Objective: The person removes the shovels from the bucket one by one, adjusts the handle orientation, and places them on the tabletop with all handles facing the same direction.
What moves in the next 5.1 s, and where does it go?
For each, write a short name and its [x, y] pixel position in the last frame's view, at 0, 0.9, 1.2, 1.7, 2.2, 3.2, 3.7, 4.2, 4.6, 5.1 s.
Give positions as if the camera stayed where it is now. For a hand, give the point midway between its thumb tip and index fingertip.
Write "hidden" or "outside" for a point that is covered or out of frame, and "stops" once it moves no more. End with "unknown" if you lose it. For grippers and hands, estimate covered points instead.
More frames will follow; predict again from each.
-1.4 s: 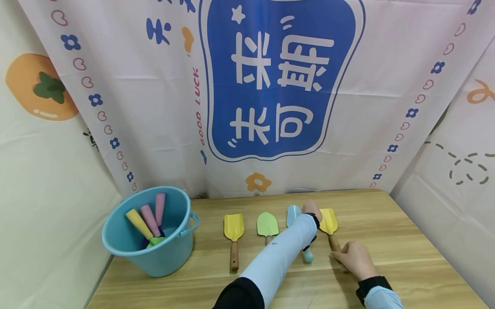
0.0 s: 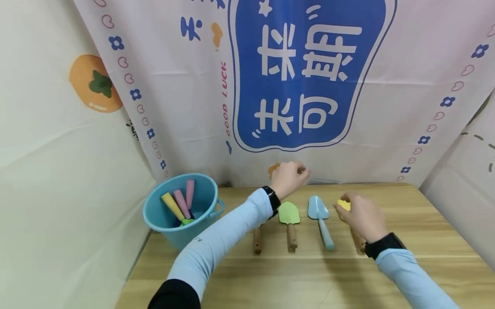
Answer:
purple shovel with pink handle: [189, 195] [189, 195] [189, 195] [189, 195] [185, 202] [196, 194] [211, 177] [225, 207] [240, 229] [241, 253]
left hand: [302, 172] [201, 173] [170, 184] [139, 201] [140, 208] [142, 206] [136, 202] [178, 211] [202, 231] [206, 245]
right hand: [331, 202] [240, 184] [213, 187] [178, 199] [181, 200] [198, 187] [216, 177] [234, 209] [249, 236] [251, 265]

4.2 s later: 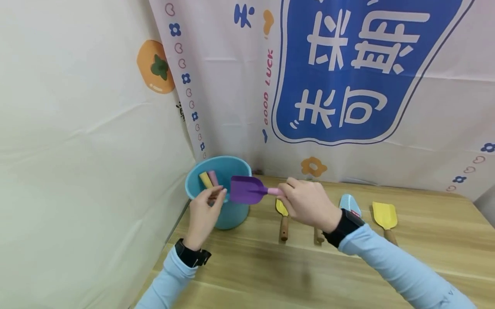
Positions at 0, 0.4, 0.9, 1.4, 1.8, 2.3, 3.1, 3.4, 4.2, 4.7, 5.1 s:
purple shovel with pink handle: [261, 191] [273, 214] [272, 237] [268, 262] [265, 264] [261, 266] stops
left hand: [218, 189] [238, 211] [240, 225] [243, 236] [245, 232] [246, 235] [248, 234] [245, 232] [190, 177] [181, 185] [182, 186]
right hand: [270, 194] [282, 221] [281, 249] [276, 288] [264, 293] [256, 295] [253, 294] [258, 280] [247, 194] [214, 177] [202, 188]

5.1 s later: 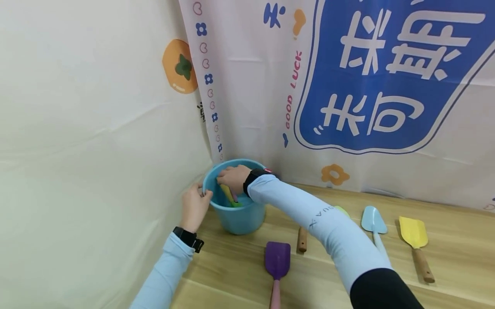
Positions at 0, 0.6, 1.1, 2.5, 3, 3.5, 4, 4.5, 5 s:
green shovel with yellow handle: [230, 197] [247, 195] [256, 197] [297, 177] [326, 211] [331, 233] [330, 267] [331, 274] [329, 284]
left hand: [201, 188] [201, 189] [202, 188] [233, 187] [280, 214] [290, 222] [297, 235] [309, 233] [313, 242]
right hand: [220, 190] [239, 182] [251, 194] [300, 177] [330, 212] [341, 238] [344, 299] [328, 307] [322, 308]

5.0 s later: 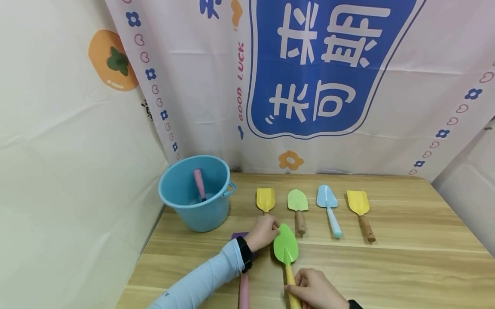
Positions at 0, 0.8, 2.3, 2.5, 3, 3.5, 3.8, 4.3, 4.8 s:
purple shovel with pink handle: [201, 186] [201, 186] [201, 186] [201, 186] [201, 186] [201, 194] [203, 194] [211, 194] [211, 178]
left hand: [272, 228] [270, 235] [207, 177] [186, 175] [157, 183] stops
right hand: [282, 287] [281, 287] [251, 192] [234, 182] [200, 171] [183, 185] [189, 186] [207, 190] [212, 169]

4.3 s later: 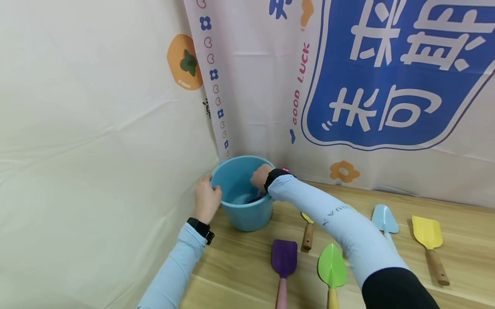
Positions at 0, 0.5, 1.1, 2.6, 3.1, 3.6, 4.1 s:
purple shovel with pink handle: [258, 195] [261, 180] [299, 167] [381, 278] [389, 295] [388, 307] hidden
left hand: [209, 180] [209, 180] [233, 167] [344, 243] [370, 253] [368, 262] unknown
right hand: [254, 191] [262, 171] [307, 167] [398, 304] outside outside unknown

